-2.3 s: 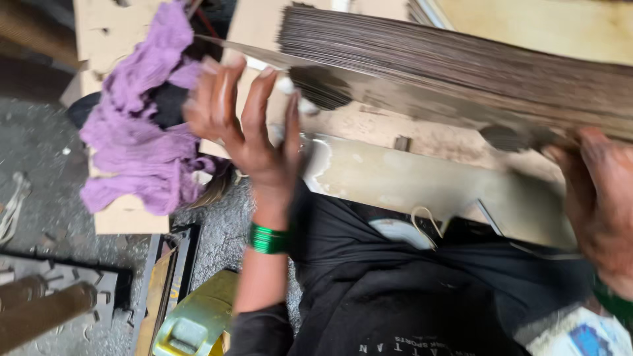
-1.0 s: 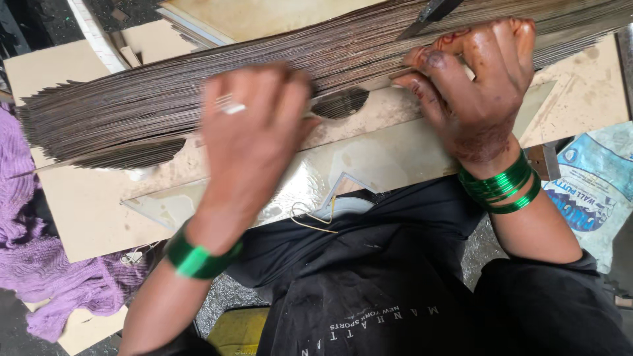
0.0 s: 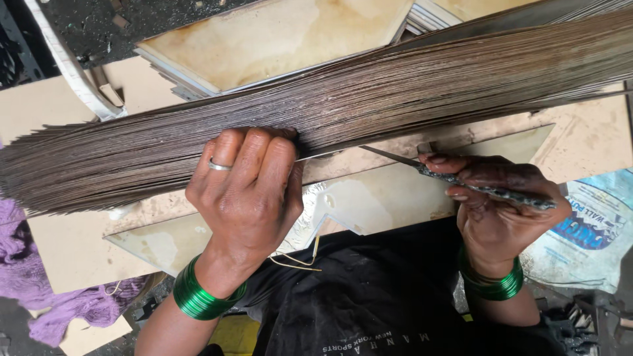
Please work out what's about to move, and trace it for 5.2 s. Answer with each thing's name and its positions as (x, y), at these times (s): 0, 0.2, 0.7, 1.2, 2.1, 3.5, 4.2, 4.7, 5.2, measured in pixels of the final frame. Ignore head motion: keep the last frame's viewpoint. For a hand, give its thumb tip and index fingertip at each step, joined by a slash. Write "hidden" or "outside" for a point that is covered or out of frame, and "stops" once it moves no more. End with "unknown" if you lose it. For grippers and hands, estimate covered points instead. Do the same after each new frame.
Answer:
knife with black taped handle: (463, 180) (458, 173) (421, 191) (604, 107) (454, 49) hidden hidden (349, 50) (349, 50)
thick stack of long dark metal sheets: (321, 111) (321, 111) (321, 111) (310, 103) (303, 134) (284, 97) stops
thin brownish metal sheet: (331, 151) (325, 154) (313, 153) hidden hidden hidden hidden hidden hidden
tan-stained notched metal sheet: (336, 196) (336, 196) (336, 196) (336, 196) (336, 196) (320, 172) (320, 173) (319, 170) (317, 178)
left hand: (285, 161)/(283, 160) (284, 159)/(280, 160) (284, 150)/(281, 153) (262, 174)/(272, 148) (182, 165)/(233, 151) (297, 239)/(264, 184) (296, 242)/(262, 184) (291, 235)/(259, 180) (291, 236)/(261, 176)
right hand: (473, 198)/(470, 180) (449, 170)/(451, 169) (433, 215)/(422, 196) (524, 126)/(522, 85) (441, 114)/(420, 94) (337, 225)/(332, 168) (336, 225)/(331, 167) (334, 221)/(329, 164) (329, 223)/(333, 165)

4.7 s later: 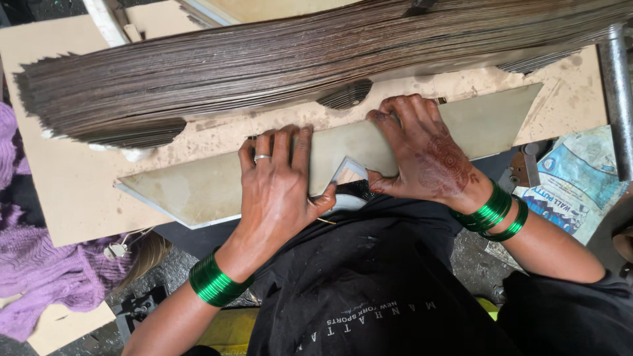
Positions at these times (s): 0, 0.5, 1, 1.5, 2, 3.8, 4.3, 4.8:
tan-stained notched metal sheet: (341, 141) (341, 147) (322, 189) (321, 175) (349, 113) (374, 91) (379, 116) (364, 114)
left hand: (330, 187)/(303, 128) (331, 188)/(309, 121) (293, 191)/(304, 170) (271, 194)/(260, 183) (324, 131)/(310, 119) (387, 115)/(388, 72) (392, 125)/(421, 73) (398, 129)/(423, 74)
right hand: (370, 177)/(371, 115) (367, 177)/(376, 115) (370, 172)/(370, 156) (543, 148)/(524, 129) outside unknown

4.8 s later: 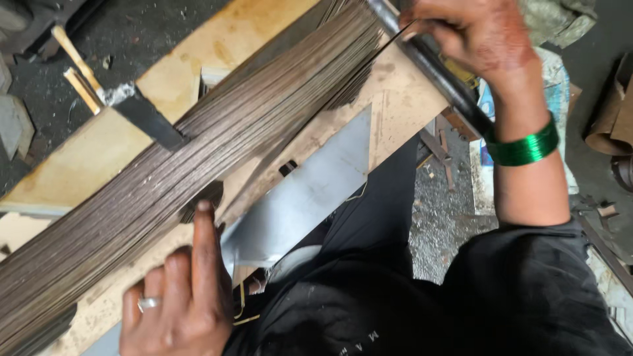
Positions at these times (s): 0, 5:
tan-stained notched metal sheet: (223, 213) (164, 217)
left hand: (210, 249)/(198, 200) (147, 240)/(148, 242)

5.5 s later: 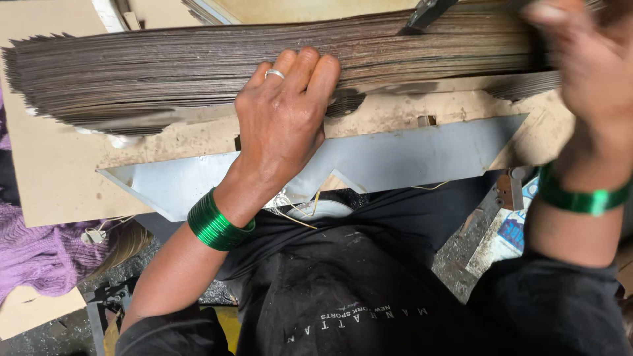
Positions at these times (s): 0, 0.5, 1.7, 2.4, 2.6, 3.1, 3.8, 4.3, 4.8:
knife with black taped handle: (428, 13) hidden (446, 113) (465, 90) (453, 112) (444, 118) (443, 121) (442, 123) (461, 90)
left hand: (305, 95)/(323, 80) (305, 87)/(320, 71) (309, 86)/(319, 75) (299, 83)/(314, 74) (300, 86)/(314, 75) (311, 86)/(320, 79) (310, 89)/(322, 70) (323, 91)/(323, 74) (307, 85)/(319, 68)

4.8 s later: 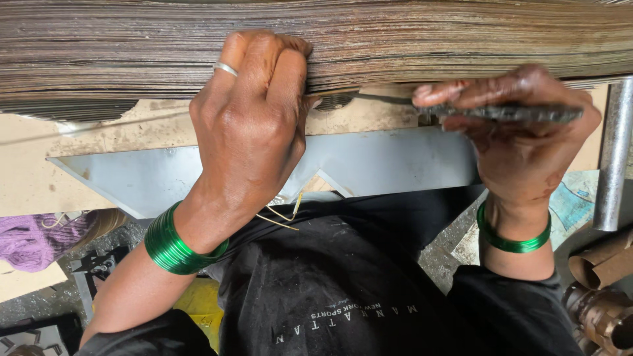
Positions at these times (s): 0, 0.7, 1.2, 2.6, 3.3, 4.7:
knife with black taped handle: (470, 110) (426, 146) hidden (533, 43) (424, 11) (424, 11)
thick stack of long dark metal sheets: (321, 47) (321, 47) (312, 39) (304, 92) (309, 30) (309, 30)
left hand: (284, 84)/(296, 68) (287, 87)/(291, 86) (301, 93)/(289, 94) (238, 110)/(250, 68) (296, 183)/(278, 127) (147, 115)/(131, 104)
right hand: (460, 128)/(452, 121) (439, 159)/(426, 138) unknown

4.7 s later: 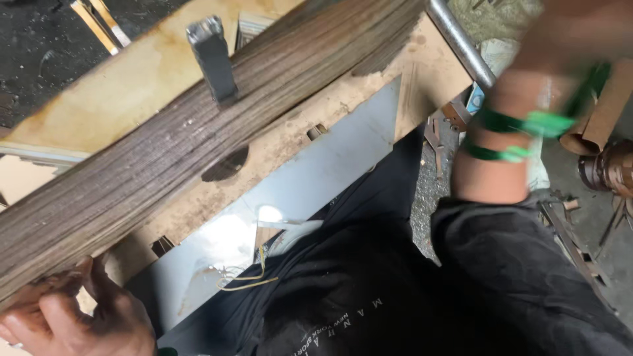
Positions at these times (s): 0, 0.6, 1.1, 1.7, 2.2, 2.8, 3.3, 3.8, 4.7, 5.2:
gray notched metal sheet: (247, 205) (247, 205) (247, 205) (248, 201) (248, 201) (254, 213) (187, 186) (185, 188) (192, 188) (195, 165)
left hand: (98, 264)/(78, 265) (100, 266)/(76, 268) (188, 238)/(159, 232) (258, 247)/(206, 209) (253, 249)/(203, 212) (178, 260)/(193, 238) outside outside outside outside

